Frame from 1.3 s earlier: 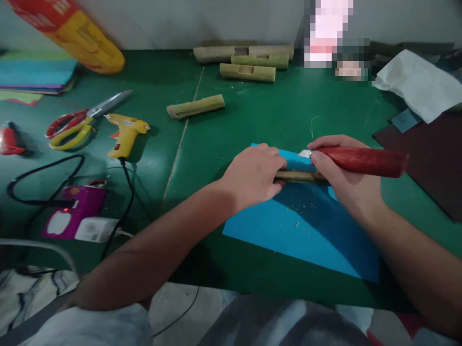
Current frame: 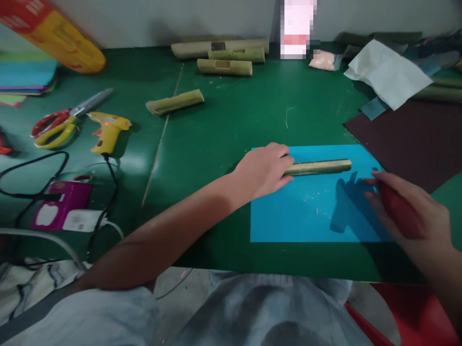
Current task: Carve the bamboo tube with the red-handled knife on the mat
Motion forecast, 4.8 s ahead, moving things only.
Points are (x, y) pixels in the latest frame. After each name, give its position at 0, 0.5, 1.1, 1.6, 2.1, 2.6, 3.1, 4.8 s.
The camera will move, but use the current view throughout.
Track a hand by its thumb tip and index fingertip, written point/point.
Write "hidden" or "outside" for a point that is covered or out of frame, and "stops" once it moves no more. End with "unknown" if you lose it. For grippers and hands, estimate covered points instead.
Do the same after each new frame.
red-handled carving knife: (396, 206) (375, 150) (351, 148) (346, 147) (344, 146) (342, 145) (342, 147) hidden
thin dark bamboo tube: (313, 168) (303, 170) (305, 171) (305, 170) (306, 175) (306, 175) (307, 175) (312, 176)
left hand: (288, 175)/(286, 167) (290, 174)/(296, 164) (290, 176)/(296, 167) (294, 175)/(296, 169) (293, 178)/(295, 171) (296, 177)/(294, 174) (295, 177)/(295, 175) (293, 179)/(299, 173)
right hand: (370, 197)/(376, 170) (317, 140)/(320, 153) (303, 151)/(304, 161) (303, 150)/(307, 157) unknown

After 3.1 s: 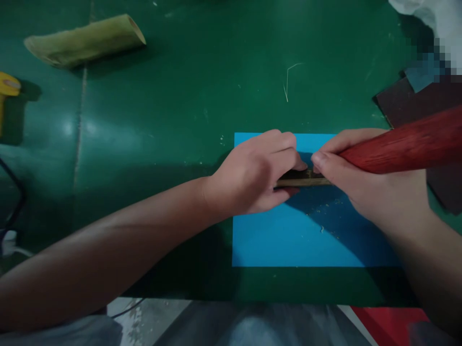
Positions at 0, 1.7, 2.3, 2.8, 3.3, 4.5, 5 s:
red-handled carving knife: (390, 150) hidden (399, 150) (401, 154) (401, 158) hidden (403, 159)
left hand: (294, 179)/(294, 177) (291, 182)/(300, 172) (291, 182)/(299, 176) (293, 183)/(300, 177) (291, 182)/(299, 175) (297, 180)/(298, 165) (297, 178)/(296, 168)

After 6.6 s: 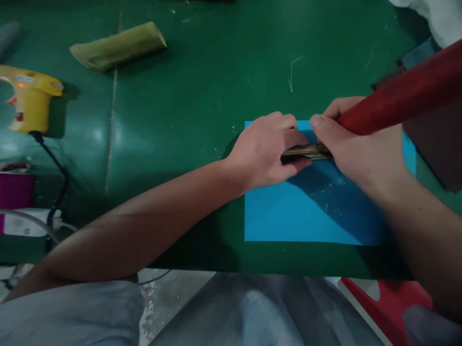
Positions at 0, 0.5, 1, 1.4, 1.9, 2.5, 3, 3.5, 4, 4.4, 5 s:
red-handled carving knife: (390, 103) (382, 107) (379, 113) (387, 105) (378, 108) (377, 103) (377, 104) (377, 100) (376, 101) (378, 98) (378, 106)
right hand: (304, 116)/(324, 137) (312, 114)/(325, 137) (311, 115)/(324, 132) (325, 110)/(330, 131) (318, 112)/(322, 132) (317, 113)/(323, 129) (316, 117)/(323, 131) (315, 107)/(322, 125) (316, 107)/(320, 124) (316, 109)/(327, 131) (317, 112)/(323, 131)

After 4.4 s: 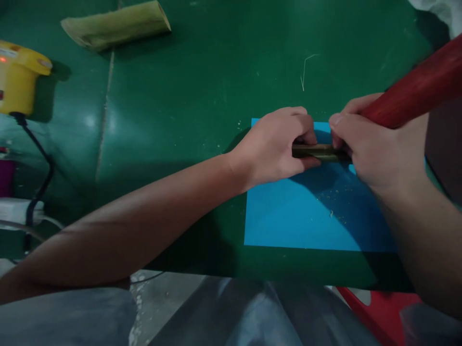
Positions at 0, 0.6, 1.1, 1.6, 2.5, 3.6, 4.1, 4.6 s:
red-handled carving knife: (401, 103) (400, 112) (405, 116) (404, 116) (404, 116) (408, 121) (413, 120) (408, 116)
right hand: (329, 110)/(340, 135) (331, 114)/(336, 135) (329, 115)/(337, 138) (327, 114)/(339, 136) (328, 116)/(340, 137) (332, 117)/(342, 141) (327, 117)/(342, 142) (329, 121)/(338, 140)

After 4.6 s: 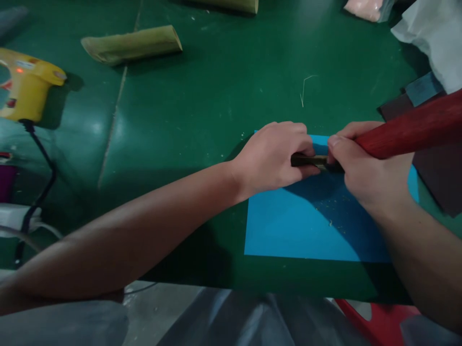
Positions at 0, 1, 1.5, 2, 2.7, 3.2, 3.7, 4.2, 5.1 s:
red-handled carving knife: (397, 136) (399, 139) (400, 124) (400, 130) (402, 127) (401, 131) (398, 131) (397, 132) (397, 128)
right hand: (327, 136)/(335, 154) (329, 127)/(338, 151) (317, 126)/(333, 149) (318, 131)/(331, 144) (318, 133)/(332, 147) (324, 133)/(333, 150) (325, 131)/(334, 148) (324, 134)/(334, 149) (325, 136)/(333, 150)

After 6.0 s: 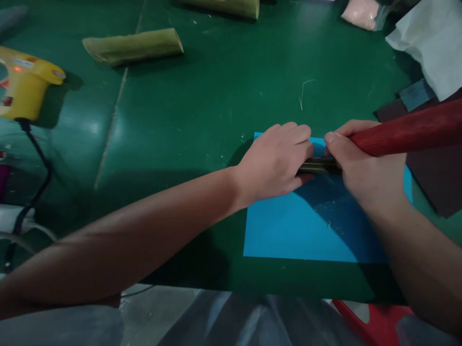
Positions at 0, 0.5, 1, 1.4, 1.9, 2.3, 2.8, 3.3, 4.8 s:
red-handled carving knife: (395, 136) (397, 135) (396, 139) (396, 140) (395, 134) (394, 135) (424, 132) (419, 124) (281, 158)
thin dark bamboo tube: (327, 166) (326, 166) (327, 166) (327, 168) (326, 170) (325, 169) (325, 170) (323, 167) (312, 172)
left hand: (306, 169)/(302, 162) (307, 169)/(301, 161) (307, 170)/(301, 163) (306, 172)/(300, 164) (307, 175)/(302, 166) (305, 174)/(301, 165) (300, 162)/(305, 157) (298, 167)/(302, 155) (339, 148)/(329, 138)
right hand: (323, 133)/(332, 149) (324, 132)/(332, 149) (322, 133)/(332, 152) (324, 133)/(332, 154) (323, 135)/(334, 157) (321, 138)/(330, 154) (354, 119)/(357, 146) (326, 130)/(338, 143) (319, 182)/(330, 181)

